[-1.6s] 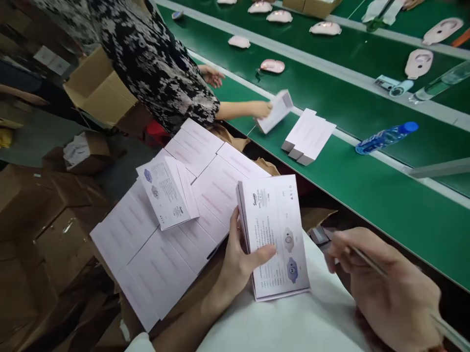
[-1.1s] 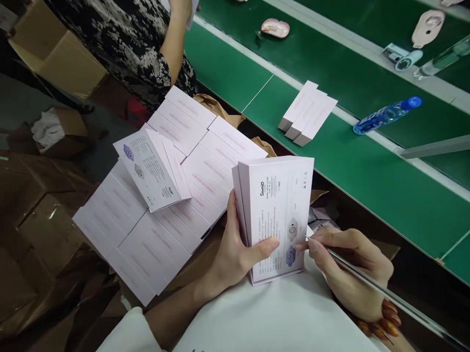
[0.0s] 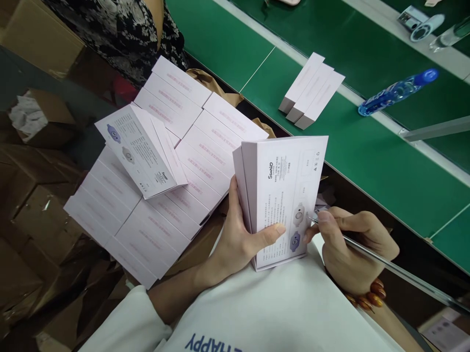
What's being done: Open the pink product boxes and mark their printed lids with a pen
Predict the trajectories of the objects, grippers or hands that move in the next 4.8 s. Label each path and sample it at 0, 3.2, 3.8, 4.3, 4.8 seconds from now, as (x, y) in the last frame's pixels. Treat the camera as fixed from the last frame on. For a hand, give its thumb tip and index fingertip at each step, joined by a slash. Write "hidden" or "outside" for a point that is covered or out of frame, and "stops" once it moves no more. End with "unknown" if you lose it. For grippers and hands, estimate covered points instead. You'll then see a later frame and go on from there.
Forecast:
silver pen: (393, 267) hidden (336, 203) (347, 204) (388, 245)
pink product box with printed lid: (141, 150) (141, 141) (246, 133) (297, 199) (312, 210)
left hand: (287, 224)/(252, 169) (173, 163)/(110, 149) (249, 179)/(197, 144) (287, 216)/(258, 170) (313, 233)/(272, 171)

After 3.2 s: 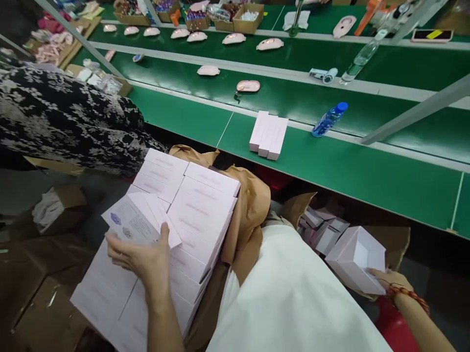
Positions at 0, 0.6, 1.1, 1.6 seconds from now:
silver pen: hidden (318, 227) (308, 233) (321, 273)
pink product box with printed lid: (140, 221) (211, 199) (257, 246) (266, 256)
left hand: (170, 226)/(118, 229) (232, 227)/(184, 208) (261, 259)/(239, 215) (282, 272)/(249, 214)

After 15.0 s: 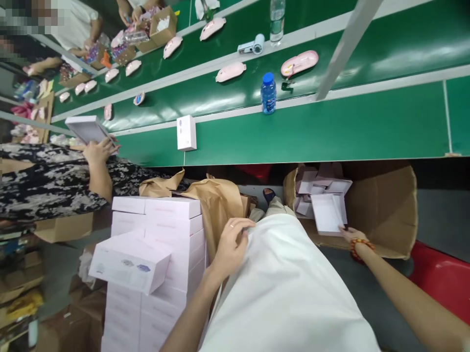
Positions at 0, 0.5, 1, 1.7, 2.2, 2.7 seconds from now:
silver pen: hidden (290, 207) (181, 257) (316, 338) (322, 306) (329, 297)
pink product box with printed lid: (131, 261) (136, 266) (111, 282) (212, 284) (220, 270) (223, 269)
left hand: (243, 233)/(254, 229) (160, 289)/(150, 293) (147, 270)/(140, 269) (250, 286)/(235, 259) (255, 280)/(233, 254) (262, 284)/(233, 252)

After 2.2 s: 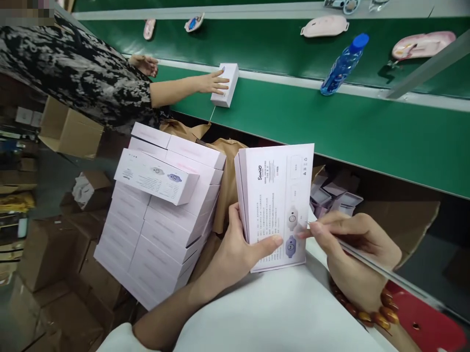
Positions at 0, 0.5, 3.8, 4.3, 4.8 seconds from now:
silver pen: (378, 269) (379, 266) (408, 225) hidden hidden
pink product box with printed lid: (275, 206) (284, 204) (383, 199) hidden hidden
pink product box with printed lid: (156, 176) (156, 176) (156, 176) (156, 176) (169, 178)
left hand: (281, 236)/(252, 211) (288, 240)/(255, 209) (353, 182)/(350, 168) (169, 194)/(176, 162) (159, 196)/(170, 163)
right hand: (307, 225)/(325, 241) (313, 219)/(337, 252) (370, 184)/(379, 200) unknown

